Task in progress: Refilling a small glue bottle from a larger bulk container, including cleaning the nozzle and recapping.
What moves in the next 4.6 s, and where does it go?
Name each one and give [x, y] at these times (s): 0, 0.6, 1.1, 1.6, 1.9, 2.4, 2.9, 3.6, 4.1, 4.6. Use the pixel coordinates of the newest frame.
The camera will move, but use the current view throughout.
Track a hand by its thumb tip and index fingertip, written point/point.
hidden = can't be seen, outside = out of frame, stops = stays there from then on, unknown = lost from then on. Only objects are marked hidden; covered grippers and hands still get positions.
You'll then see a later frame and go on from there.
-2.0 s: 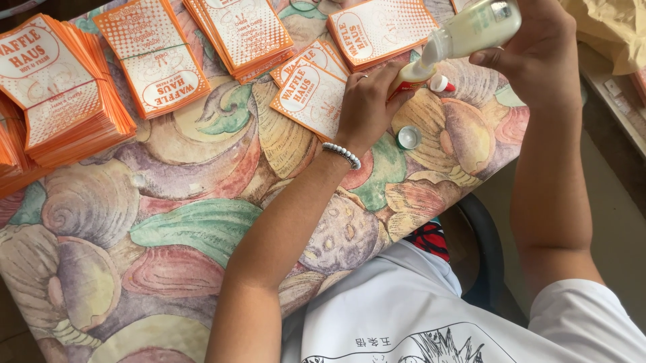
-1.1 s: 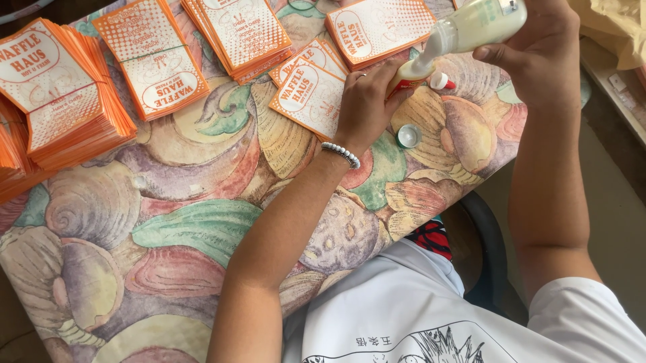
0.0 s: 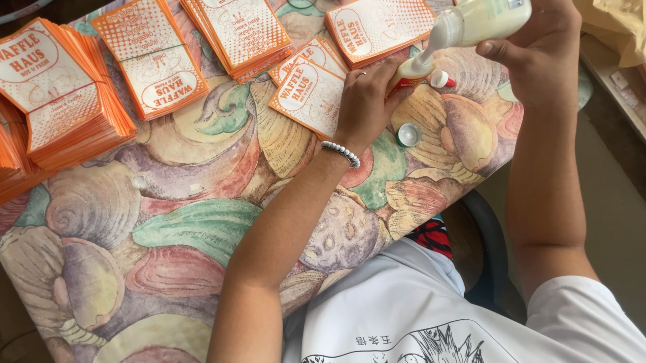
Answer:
left hand: [416, 87]/[406, 62] [416, 88]/[406, 62] [415, 87]/[406, 62] [410, 99]/[404, 60] [403, 99]/[405, 60] [404, 98]/[403, 63] [405, 99]/[402, 74] stops

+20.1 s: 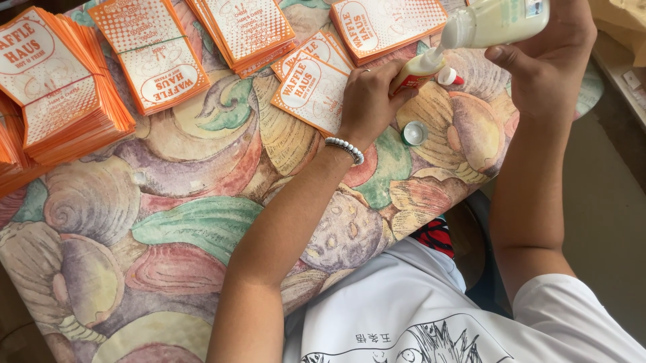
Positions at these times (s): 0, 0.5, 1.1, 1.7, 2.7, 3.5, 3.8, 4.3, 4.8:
large clear bottle of white glue: [498, 21] [498, 21] [497, 20] [495, 23] [488, 34] [481, 42] [478, 45] [475, 49] [474, 51]
right hand: [487, 51]/outside [488, 51]/outside [486, 50]/outside [484, 52]/outside [479, 62]/[521, 2] [473, 68]/[509, 25] [470, 71]/[505, 29] [469, 71]/[499, 35] [469, 73]/[498, 38]

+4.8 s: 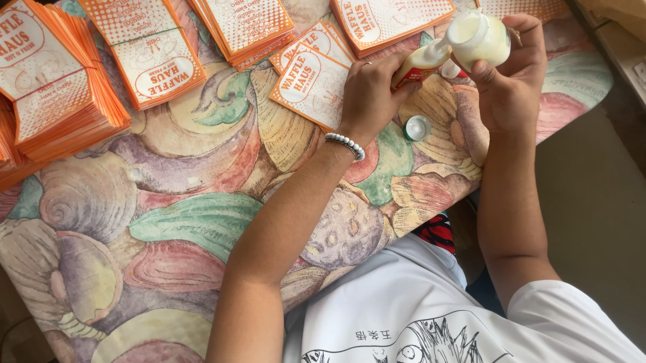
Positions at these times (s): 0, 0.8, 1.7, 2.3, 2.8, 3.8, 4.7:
large clear bottle of white glue: [480, 40] [475, 44] [473, 46] [475, 47] [477, 46] [491, 27] [563, 25]
left hand: [421, 85]/[414, 55] [425, 83]/[414, 58] [423, 85]/[415, 58] [421, 84]/[410, 57] [422, 84]/[412, 58] [429, 80]/[408, 70] [426, 89]/[420, 62]
right hand: [475, 64]/[506, 27] [476, 65]/[497, 30] [475, 67]/[495, 33] [472, 67]/[498, 34] [468, 71]/[501, 33] [484, 56]/[517, 14] [579, 36]/outside

